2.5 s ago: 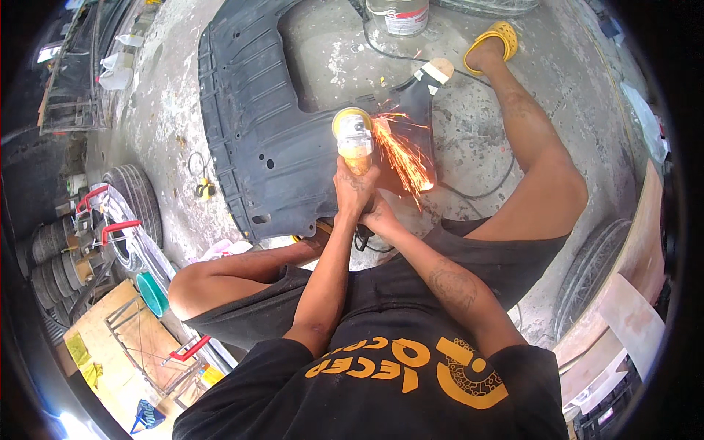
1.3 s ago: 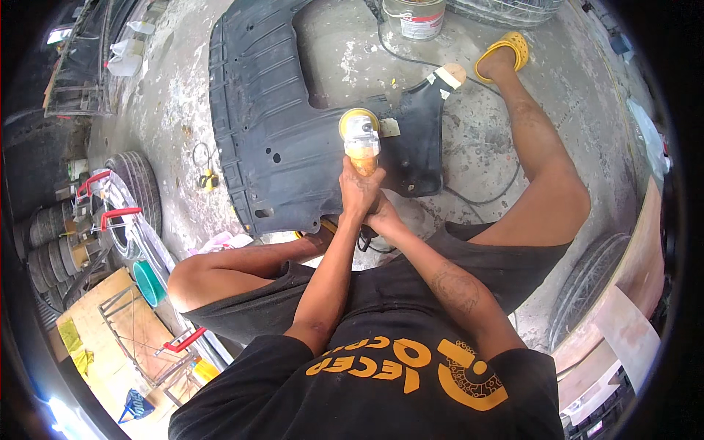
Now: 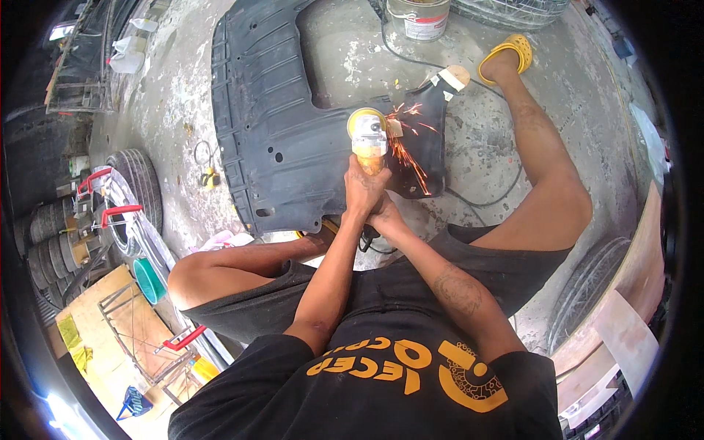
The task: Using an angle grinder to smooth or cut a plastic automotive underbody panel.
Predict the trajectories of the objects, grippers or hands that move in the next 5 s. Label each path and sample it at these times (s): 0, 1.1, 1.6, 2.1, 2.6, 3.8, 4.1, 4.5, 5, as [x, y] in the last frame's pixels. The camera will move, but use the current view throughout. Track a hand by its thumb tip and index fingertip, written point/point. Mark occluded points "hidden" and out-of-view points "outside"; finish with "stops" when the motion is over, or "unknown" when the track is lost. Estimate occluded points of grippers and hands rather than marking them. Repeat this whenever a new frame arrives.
yellow and silver angle grinder: [368, 146] [369, 145] [369, 146] [371, 145] [363, 148] [371, 145] [370, 147] [367, 148] [350, 156]
left hand: [385, 168]/[365, 158] [386, 168]/[365, 159] [386, 168]/[365, 158] [386, 169]/[365, 158] [380, 171]/[359, 163] [387, 170]/[366, 161] [388, 170]/[366, 161] [384, 172]/[362, 163] [369, 178]/[346, 173]
right hand: [350, 216]/[366, 188] [355, 212]/[364, 188] [353, 214]/[365, 190] [355, 213]/[365, 188] [352, 216]/[361, 191] [355, 215]/[366, 191] [356, 215]/[365, 192] [354, 217]/[364, 194] [343, 227]/[353, 199]

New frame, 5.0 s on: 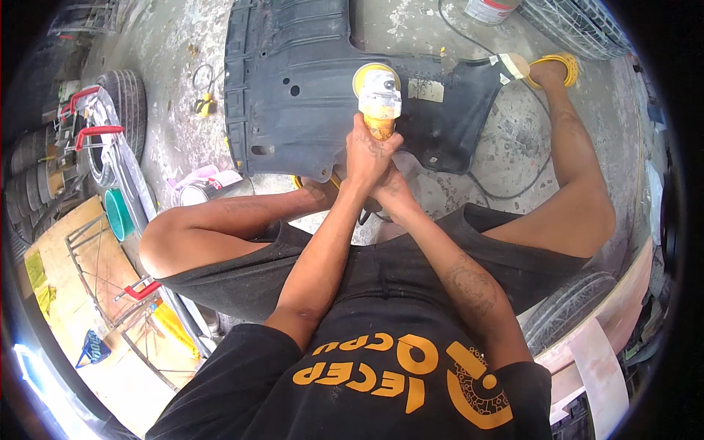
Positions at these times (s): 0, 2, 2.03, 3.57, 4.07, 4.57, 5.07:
yellow and silver angle grinder: [380, 107] [399, 115] [398, 115] stops
left hand: [396, 136]/[370, 124] [410, 145]/[386, 128] [409, 145]/[385, 128] [406, 141]/[383, 124] stops

